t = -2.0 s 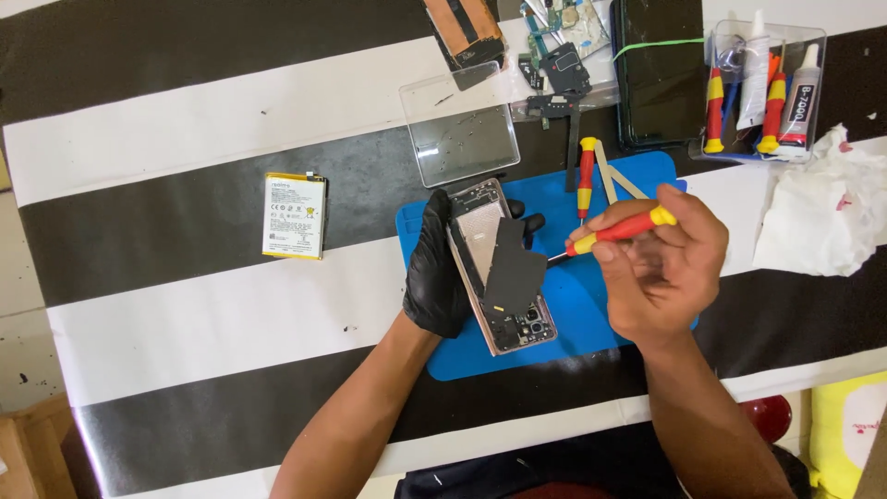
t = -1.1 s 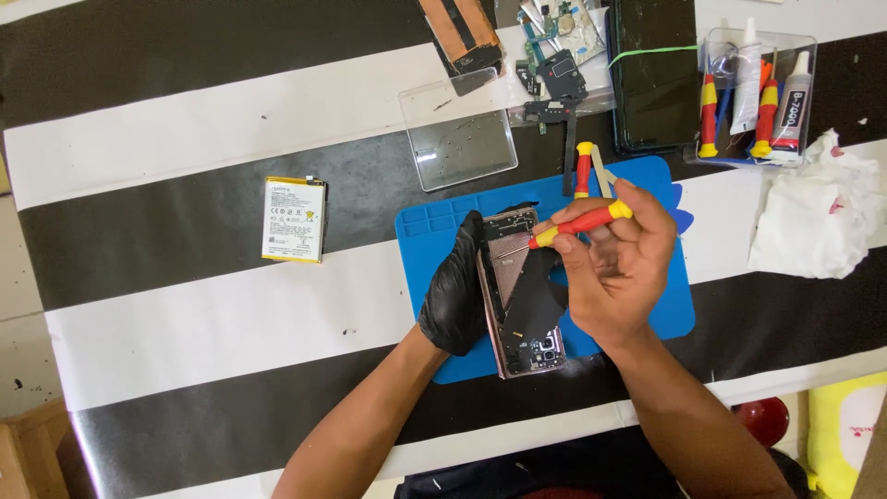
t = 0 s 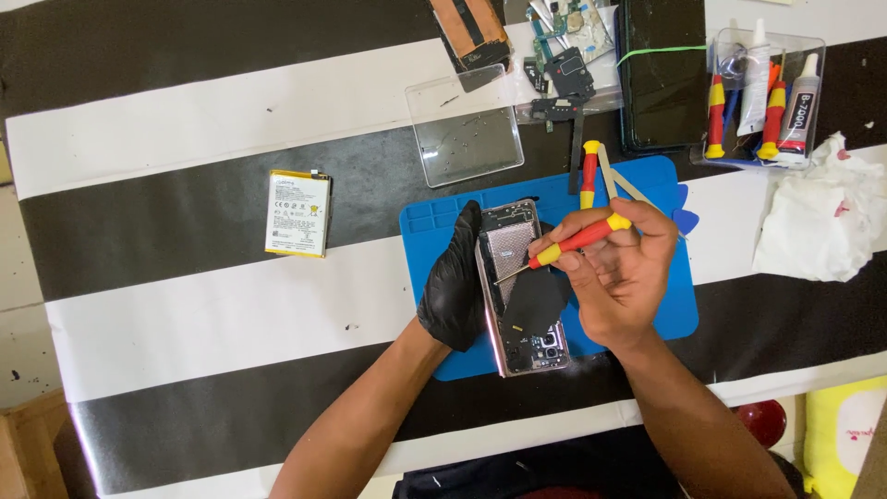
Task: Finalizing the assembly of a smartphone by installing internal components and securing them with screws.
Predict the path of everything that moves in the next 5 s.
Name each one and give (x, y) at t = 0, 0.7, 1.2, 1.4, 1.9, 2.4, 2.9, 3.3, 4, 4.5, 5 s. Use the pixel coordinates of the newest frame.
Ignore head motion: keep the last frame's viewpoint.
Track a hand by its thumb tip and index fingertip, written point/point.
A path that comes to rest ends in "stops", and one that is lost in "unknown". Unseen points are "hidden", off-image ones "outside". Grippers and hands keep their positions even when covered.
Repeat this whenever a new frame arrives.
left hand: (470, 213)/(522, 219) (473, 212)/(523, 219) (486, 205)/(534, 227) (489, 197)/(538, 226) (489, 194)/(539, 225) (493, 189)/(538, 222) stops

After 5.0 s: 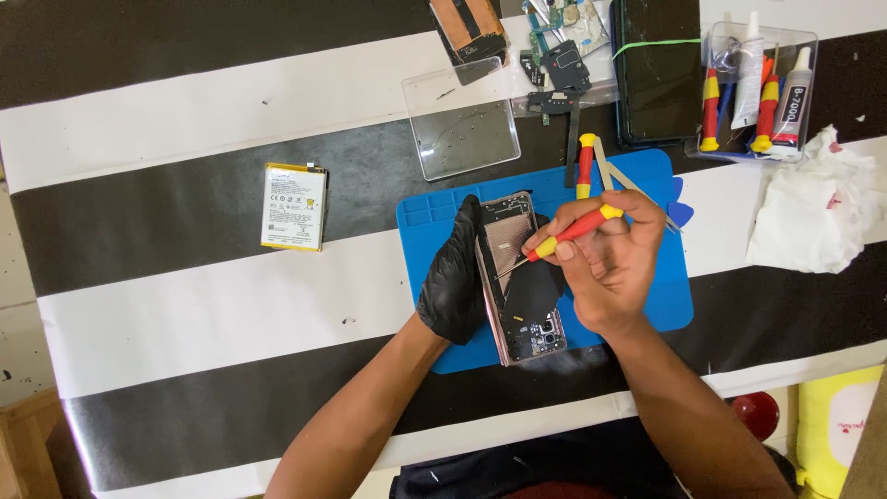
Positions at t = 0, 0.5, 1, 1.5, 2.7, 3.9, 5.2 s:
opened pink smartphone: (521, 279) (521, 278) (514, 272) (514, 268) stops
red and yellow screwdriver: (560, 238) (561, 236) (553, 261) (544, 277) (541, 287) (541, 269) (514, 247)
left hand: (488, 185)/(533, 209) (490, 185)/(535, 208) (472, 188)/(527, 205) (472, 190)/(524, 205) (432, 220)/(464, 227) (437, 226)/(463, 229) (510, 202)/(540, 204)
right hand: (564, 241)/(610, 191) (566, 237)/(611, 186) (554, 264)/(599, 223) (525, 287)/(554, 268) (530, 293)/(527, 298) (532, 275)/(536, 266) (503, 255)/(496, 222)

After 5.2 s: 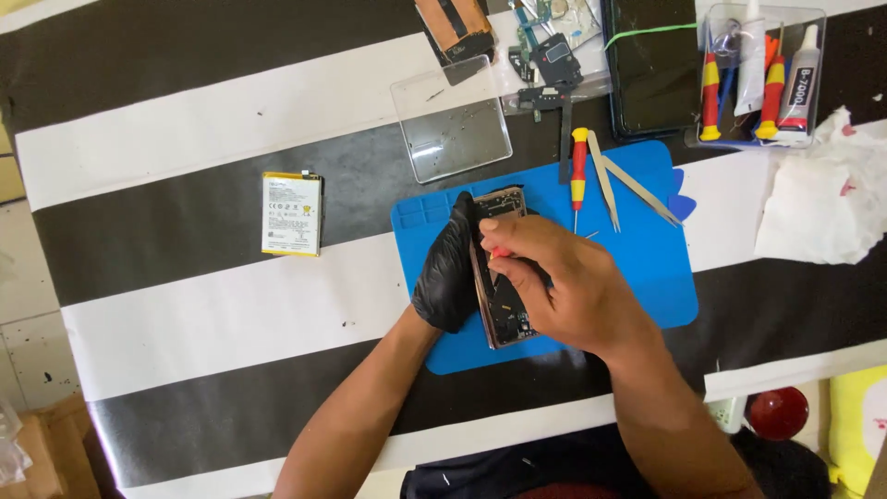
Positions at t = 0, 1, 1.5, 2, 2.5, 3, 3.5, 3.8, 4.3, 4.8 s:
red and yellow screwdriver: (499, 254) (510, 268) (519, 269) (525, 266) (506, 278) (497, 277) (519, 270) (532, 265) (518, 278) (620, 208)
left hand: (501, 209)/(532, 210) (474, 184)/(512, 209) (461, 221)/(495, 234) (457, 229)/(491, 241) (429, 248)/(461, 256) (425, 248)/(458, 254) (427, 235)/(461, 241) (426, 233)/(461, 239) (477, 195)/(524, 210) (455, 180)/(514, 195)
right hand: (490, 261)/(479, 230) (497, 291)/(507, 258) (520, 287)/(523, 261) (506, 296)/(519, 254) (511, 293)/(509, 275) (509, 281)/(503, 280) (510, 275)/(516, 254) (519, 269)/(541, 245) (525, 274)/(510, 269) (621, 198)/(628, 138)

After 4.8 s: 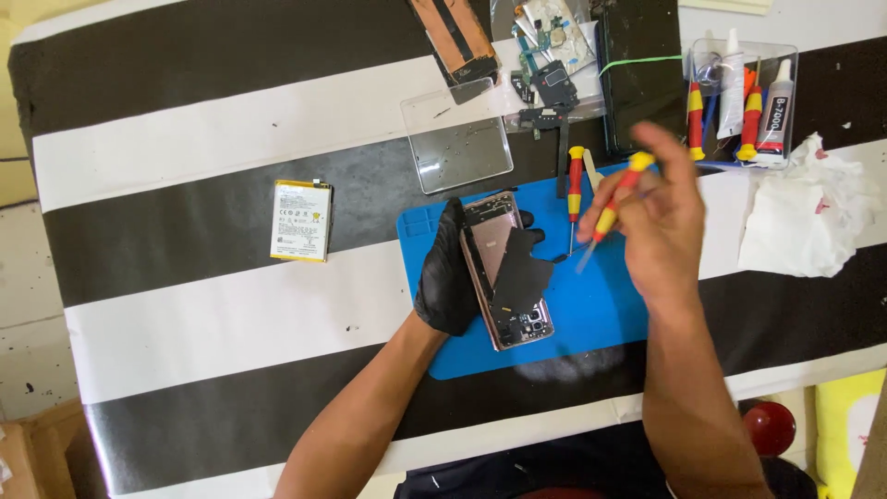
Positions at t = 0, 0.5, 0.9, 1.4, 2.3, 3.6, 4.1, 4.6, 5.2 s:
opened pink smartphone: (504, 272) (491, 254) (496, 255) (500, 262) (492, 241) (539, 304) (516, 266) (509, 260) (509, 264)
red and yellow screwdriver: (613, 211) (570, 249) (563, 254) (551, 267) (584, 242) (610, 218) (626, 216) (594, 232) (600, 232)
left hand: (455, 185)/(511, 200) (443, 166)/(479, 185) (472, 174)/(513, 199) (449, 200)/(479, 205) (435, 217)/(454, 217) (452, 233)/(468, 228) (452, 237)/(467, 230) (494, 240)/(513, 226) (502, 242)/(520, 227)
right hand: (614, 201)/(619, 145) (547, 254)/(535, 248) (527, 255)/(524, 255) (513, 268)/(497, 252) (554, 248)/(538, 241) (573, 221)/(568, 223) (581, 211)/(581, 194) (553, 240)/(552, 221) (555, 232)/(555, 215)

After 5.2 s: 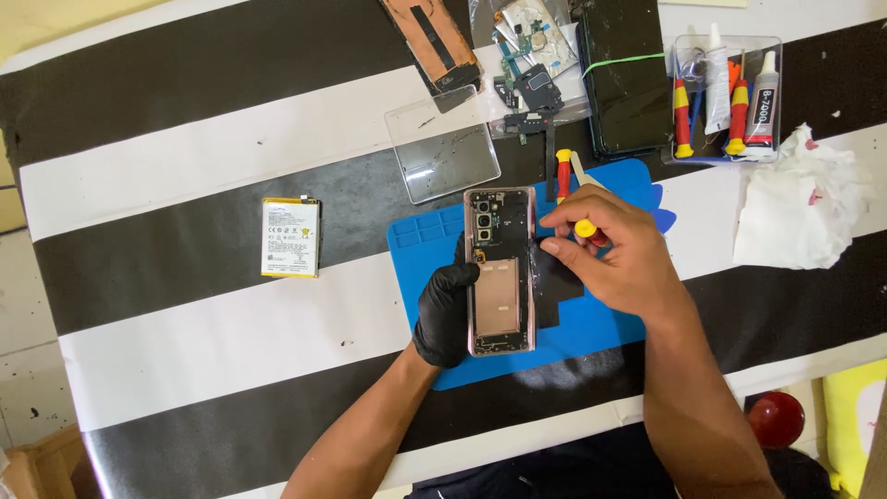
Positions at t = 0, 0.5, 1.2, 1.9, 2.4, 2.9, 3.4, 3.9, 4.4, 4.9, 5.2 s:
opened pink smartphone: (500, 272) (499, 272) (495, 285) (483, 280) (470, 272) (473, 271) (476, 269) (482, 259) (470, 264) (476, 268) (481, 266)
red and yellow screwdriver: (592, 234) (535, 254) (612, 184) (659, 183) (579, 246) (499, 222) stops
silver battery with black adhesive strips: (542, 37) (542, 37) (542, 37) (542, 37) (542, 37) (542, 37) (536, 24) (529, 109) (518, 235) (489, 285) (492, 288)
left hand: (492, 250)/(510, 234) (479, 246)/(493, 233) (484, 260)/(496, 232) (444, 243)/(456, 224) (441, 236)/(453, 217) (414, 226)/(429, 206) (406, 245)/(422, 224) (423, 245)/(437, 225) (464, 244)/(482, 215) (464, 251)/(474, 215) (502, 292)/(462, 214)
right hand: (544, 239)/(542, 222) (505, 253)/(502, 244) (596, 200)/(588, 153) (647, 158)/(684, 129) (571, 216)/(575, 179) (583, 2)/outside (530, 37)/outside unknown

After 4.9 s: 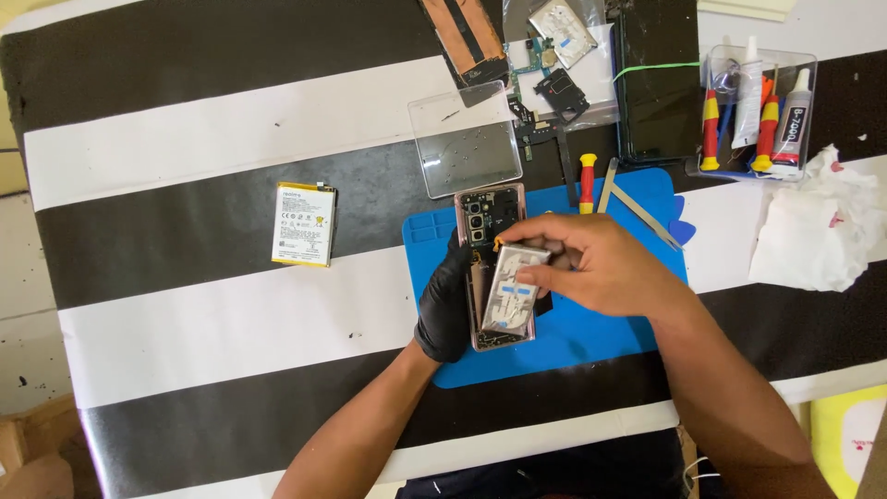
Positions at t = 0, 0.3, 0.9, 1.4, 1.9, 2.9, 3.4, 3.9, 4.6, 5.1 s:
opened pink smartphone: (495, 268) (500, 266) (502, 267) (501, 263) (473, 236) (469, 235) (470, 235) (471, 236) (481, 242) (488, 249)
silver battery with black adhesive strips: (514, 288) (515, 291) (517, 291) (526, 283) (479, 259) (471, 255) (472, 256) (476, 258) (495, 261) (498, 265)
left hand: (485, 250)/(494, 214) (521, 294)/(482, 212) (506, 290)/(504, 241) (511, 271)/(501, 217) (420, 230)/(429, 215) (418, 214)/(442, 223) (418, 201)/(456, 216) (425, 199)/(471, 204) (442, 204)/(480, 212) (459, 203)/(489, 205)
right hand: (525, 272)/(506, 232) (522, 271)/(501, 234) (524, 275)/(501, 236) (526, 263)/(515, 230) (517, 281)/(493, 296) (508, 302)/(491, 296) (494, 307)/(470, 297) (499, 293)/(478, 272) (491, 303)/(481, 217) (509, 267)/(497, 209)

